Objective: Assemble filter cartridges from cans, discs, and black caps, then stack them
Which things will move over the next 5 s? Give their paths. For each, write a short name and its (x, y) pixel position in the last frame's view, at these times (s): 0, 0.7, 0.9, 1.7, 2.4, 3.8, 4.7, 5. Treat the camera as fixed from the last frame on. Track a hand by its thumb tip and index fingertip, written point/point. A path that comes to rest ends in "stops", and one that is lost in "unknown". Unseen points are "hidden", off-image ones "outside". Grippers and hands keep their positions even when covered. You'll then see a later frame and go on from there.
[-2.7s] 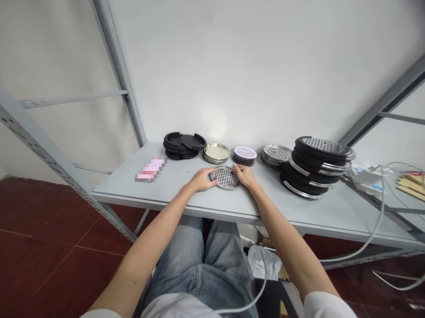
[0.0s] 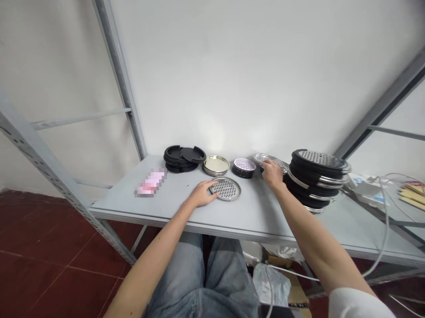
perforated silver metal lid: (272, 163) (215, 164) (217, 167) (224, 181) (225, 185) (225, 189) (224, 190) (224, 184)
left hand: (219, 194)/(219, 183) (218, 188)/(203, 167) (218, 190)/(202, 166) (218, 195)/(212, 173) (221, 196)/(211, 187) (222, 201)/(216, 180) (222, 203)/(218, 184) (216, 187)/(214, 180)
right hand: (267, 169)/(259, 166) (232, 170)/(228, 161) (233, 172)/(233, 163) (241, 182)/(238, 182) (242, 181)/(238, 179) (240, 182)/(237, 185) (232, 187)/(230, 183) (236, 186)/(233, 179)

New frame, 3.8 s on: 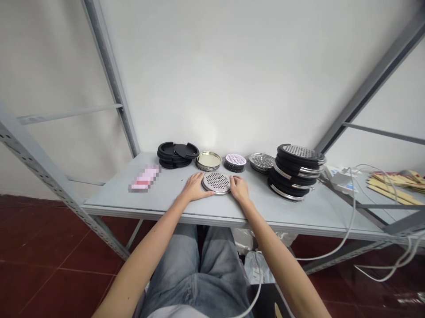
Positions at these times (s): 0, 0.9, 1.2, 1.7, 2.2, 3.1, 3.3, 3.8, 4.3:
round metal tin with mesh insert: (216, 186) (216, 186) (216, 180) (213, 179) (217, 181) (216, 184) (218, 181) (220, 179) (220, 178)
left hand: (214, 194)/(208, 174) (214, 195)/(210, 178) (208, 180)/(206, 174) (208, 180)/(205, 169) (208, 183)/(210, 176) (208, 187)/(214, 180) (207, 184)/(212, 178) (210, 186)/(212, 173) (205, 180)/(209, 174)
right hand: (231, 175)/(228, 178) (223, 180)/(221, 177) (227, 179)/(224, 173) (224, 182)/(221, 176) (224, 182)/(226, 171) (219, 186)/(218, 180) (224, 183)/(225, 174) (226, 181)/(225, 177) (227, 179)/(230, 172)

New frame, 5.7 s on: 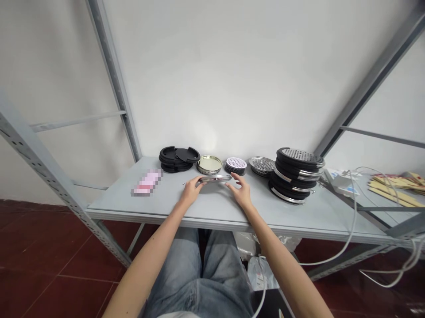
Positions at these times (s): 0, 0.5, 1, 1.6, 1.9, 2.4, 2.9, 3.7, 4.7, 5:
left hand: (205, 183)/(205, 177) (206, 184)/(205, 175) (208, 187)/(208, 180) (205, 187)/(206, 176) (205, 186)/(207, 180) (209, 189)/(207, 175) (206, 189)/(208, 182) (206, 190)/(211, 182) (210, 193)/(210, 183) (210, 190)/(209, 185)
right hand: (226, 183)/(230, 174) (226, 183)/(227, 178) (225, 184)/(226, 176) (226, 186)/(225, 181) (226, 187)/(224, 179) (226, 187)/(224, 182) (226, 188)/(225, 178) (224, 189)/(224, 180) (216, 195)/(217, 182) (215, 196)/(217, 183)

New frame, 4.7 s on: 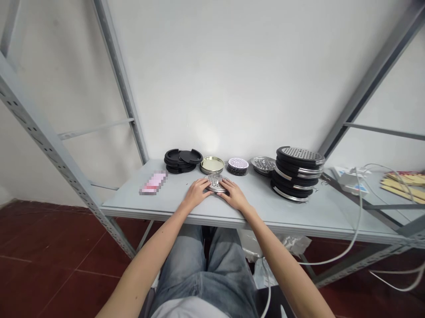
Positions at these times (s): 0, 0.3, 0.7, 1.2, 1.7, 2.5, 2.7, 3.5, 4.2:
perforated silver metal lid: (216, 182) (216, 184) (216, 184) (216, 185) (217, 188) (225, 184) stops
left hand: (212, 192)/(213, 183) (212, 189)/(211, 184) (209, 187)/(210, 185) (209, 186)/(210, 186) (209, 186)/(209, 186) (211, 192)/(211, 184) (210, 191)/(210, 185) (209, 189)/(210, 188) (200, 163)/(202, 158)
right hand: (218, 193)/(219, 182) (218, 195)/(219, 183) (218, 195)/(219, 184) (220, 197)/(218, 187) (218, 202)/(216, 190) (229, 185)/(228, 184) stops

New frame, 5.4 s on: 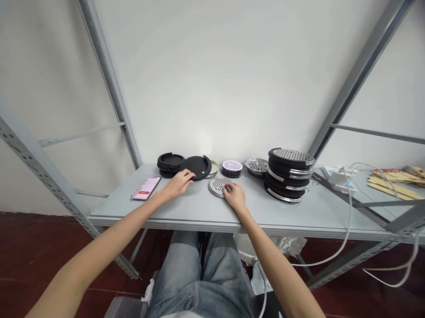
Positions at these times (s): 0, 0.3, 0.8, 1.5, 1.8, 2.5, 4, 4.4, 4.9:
perforated silver metal lid: (221, 186) (224, 187) (226, 186) (225, 187) (225, 187) (228, 187) (216, 190) (214, 190) (212, 191)
round black cap: (196, 168) (200, 192) (203, 191) (202, 192) (197, 191) (201, 188) (200, 192) (200, 192) (203, 193)
left hand: (191, 180)/(196, 177) (196, 203)/(202, 200) (199, 202)/(203, 190) (191, 203)/(201, 201) (189, 191)/(191, 187) (191, 187)/(196, 182) (201, 194)/(205, 187) (202, 195)/(204, 188) (205, 205)/(205, 188)
right hand: (225, 188)/(224, 188) (228, 188)/(227, 187) (228, 189)/(227, 187) (229, 189)/(228, 188) (228, 187)/(232, 183) (217, 193)/(220, 188) (211, 202)/(208, 195) (224, 186)/(220, 185) (223, 186)/(221, 185)

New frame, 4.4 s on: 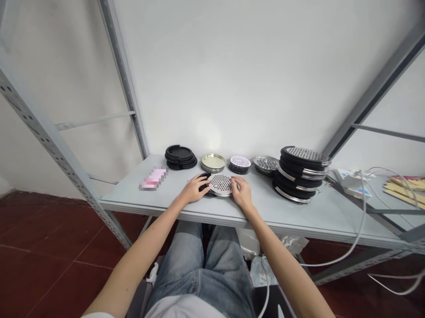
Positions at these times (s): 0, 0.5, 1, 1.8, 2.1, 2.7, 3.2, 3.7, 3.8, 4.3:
left hand: (209, 188)/(211, 182) (212, 198)/(212, 182) (212, 197)/(210, 178) (206, 183)/(203, 174) (210, 194)/(208, 179) stops
right hand: (232, 181)/(228, 180) (230, 181)/(228, 179) (233, 180)/(229, 180) (231, 180)/(230, 178) (222, 188)/(225, 178) (219, 195)/(226, 176) stops

